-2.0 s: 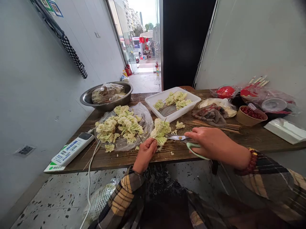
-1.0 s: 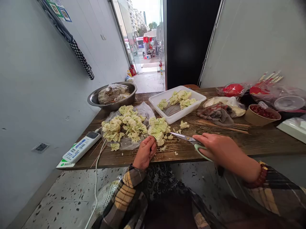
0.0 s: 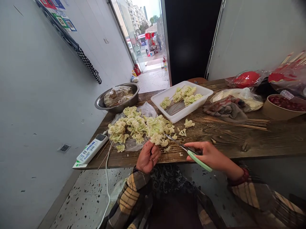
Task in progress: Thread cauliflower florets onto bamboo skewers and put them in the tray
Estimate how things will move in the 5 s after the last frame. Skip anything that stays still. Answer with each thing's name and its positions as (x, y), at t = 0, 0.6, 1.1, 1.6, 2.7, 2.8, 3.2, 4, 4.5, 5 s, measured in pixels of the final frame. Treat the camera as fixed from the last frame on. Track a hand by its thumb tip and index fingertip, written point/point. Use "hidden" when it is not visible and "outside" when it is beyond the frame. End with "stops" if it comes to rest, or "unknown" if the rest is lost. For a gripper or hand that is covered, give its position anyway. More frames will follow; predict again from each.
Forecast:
green-handled scissors: (188, 150) (186, 150) (183, 151) (178, 156) (184, 154) (184, 152) (184, 149) (189, 159) (196, 161) (195, 158)
bamboo skewer of cauliflower florets: (158, 130) (159, 131) (157, 133) (156, 132) (155, 134) (155, 134) (158, 135) (161, 135) (166, 139) (167, 138)
left hand: (155, 140)/(153, 148) (156, 140)/(155, 149) (155, 142)/(155, 148) (154, 141)/(153, 150) (155, 143)/(153, 150) (155, 144)/(153, 149) (157, 145)/(156, 149) (157, 144)/(157, 150) (160, 146)/(158, 153) (161, 145)/(160, 152)
right hand: (187, 158)/(182, 148) (186, 159)/(180, 145) (180, 161)/(175, 146) (173, 162)/(171, 151) (183, 164)/(179, 147) (184, 162)/(180, 145) (188, 155)/(182, 141) (189, 169)/(182, 153) (197, 169)/(185, 161) (196, 167)/(184, 160)

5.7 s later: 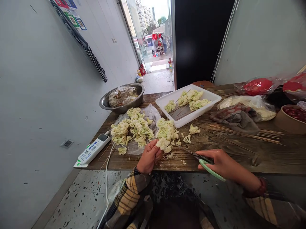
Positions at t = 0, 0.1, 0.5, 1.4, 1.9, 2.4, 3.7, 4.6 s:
green-handled scissors: (201, 159) (204, 160) (200, 163) (195, 159) (192, 159) (190, 159) (203, 155) (209, 154)
bamboo skewer of cauliflower florets: (166, 135) (166, 135) (170, 137) (168, 141) (166, 143) (167, 144) (162, 141) (164, 146)
left hand: (162, 143)/(160, 149) (161, 142)/(159, 149) (164, 147)/(162, 155) (165, 152)/(164, 161) (165, 154)/(165, 162) (165, 155)/(167, 158) (161, 153)/(164, 152) (157, 159)/(157, 165)
right hand: (199, 166)/(194, 156) (202, 166)/(196, 154) (198, 168)/(191, 155) (200, 167)/(191, 152) (194, 167)/(188, 157) (193, 166)/(187, 153) (199, 161)/(197, 148) (211, 162)/(207, 145)

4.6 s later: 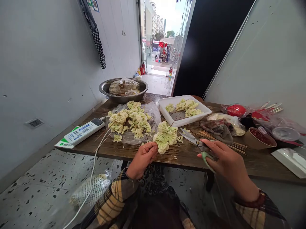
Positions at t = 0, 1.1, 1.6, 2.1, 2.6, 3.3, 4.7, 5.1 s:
green-handled scissors: (201, 147) (202, 148) (204, 149) (197, 151) (187, 156) (187, 156) (183, 154) (183, 153)
bamboo skewer of cauliflower florets: (165, 136) (169, 141) (167, 137) (166, 137) (165, 137) (165, 139) (165, 136) (165, 134)
left hand: (159, 145)/(156, 152) (163, 148)/(159, 154) (162, 145)/(158, 151) (163, 147)/(162, 149) (160, 149)/(161, 149) (159, 152)/(161, 150) (160, 150)/(162, 149) (159, 148)/(161, 148)
right hand: (202, 153)/(201, 140) (206, 151)/(200, 142) (204, 154)/(202, 144) (196, 158)/(195, 145) (189, 163)/(184, 150) (187, 162)/(182, 151) (183, 159)/(182, 154) (184, 160)/(182, 152)

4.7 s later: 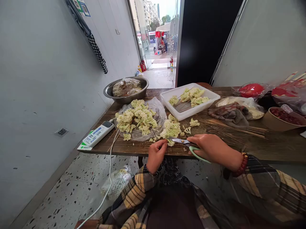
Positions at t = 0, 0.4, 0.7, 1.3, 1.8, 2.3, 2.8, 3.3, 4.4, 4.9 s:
green-handled scissors: (190, 145) (191, 144) (191, 144) (187, 143) (189, 144) (189, 144) (189, 143) (195, 135) (185, 140) (176, 145)
bamboo skewer of cauliflower florets: (171, 130) (170, 128) (170, 128) (169, 129) (168, 129) (168, 130) (170, 131) (168, 132) (182, 125) (168, 134)
left hand: (167, 143)/(169, 142) (166, 142)/(168, 141) (167, 142)/(168, 141) (167, 143)/(169, 142) (166, 142)/(167, 141) (168, 144)/(169, 141) (170, 145)/(172, 142) (168, 143)/(169, 142) (174, 146)/(173, 135) (164, 137)/(166, 131)
right hand: (191, 151)/(190, 146) (193, 151)/(189, 143) (193, 152)/(190, 142) (190, 150)/(189, 144) (193, 150)/(189, 142) (193, 151)/(190, 142) (193, 148)/(193, 142) (192, 142)/(193, 135) (184, 143)/(186, 142) (173, 149)/(177, 150)

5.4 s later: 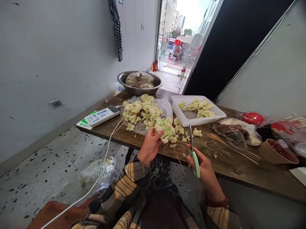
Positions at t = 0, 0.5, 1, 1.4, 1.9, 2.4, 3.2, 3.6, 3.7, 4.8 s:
green-handled scissors: (193, 151) (192, 164) (191, 162) (190, 163) (188, 163) (189, 163) (188, 164) (187, 164) (187, 162) (188, 161)
bamboo skewer of cauliflower florets: (165, 130) (173, 129) stops
left hand: (165, 131)/(161, 127) (172, 131)/(167, 127) (175, 134)/(170, 128) (175, 135)/(170, 128) (173, 135)/(167, 126) (174, 136)/(168, 128) stops
right hand: (186, 157)/(186, 146) (189, 172)/(189, 154) (186, 171)/(187, 153) (185, 170)/(185, 154) (183, 171)/(184, 155) (184, 170)/(181, 156) (183, 167)/(180, 157) (183, 167)/(181, 156) (183, 168)/(183, 156) (184, 165)/(182, 155)

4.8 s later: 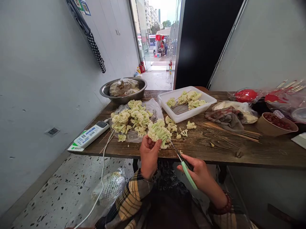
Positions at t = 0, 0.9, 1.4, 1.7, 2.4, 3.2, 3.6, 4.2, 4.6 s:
green-handled scissors: (183, 161) (189, 155) (183, 151) (182, 151) (196, 148) (182, 153) (183, 155) (183, 156) (190, 151)
bamboo skewer of cauliflower florets: (159, 132) (158, 137) (161, 139) (163, 141) (160, 140) (161, 136) (160, 137) (159, 139) (170, 132)
left hand: (161, 140)/(156, 133) (155, 140)/(153, 131) (162, 144)/(158, 136) (164, 146)/(161, 137) (157, 141)/(156, 133) (159, 139)/(159, 129) (158, 143)/(157, 134) (155, 142)/(155, 131) (167, 147)/(167, 139)
right hand: (178, 166)/(177, 155) (187, 164)/(186, 147) (180, 159)/(181, 144) (182, 159)/(181, 144) (190, 154)/(190, 143) (173, 161)/(174, 150) (178, 158)/(180, 147) (178, 162)/(182, 149) (181, 157)/(183, 146)

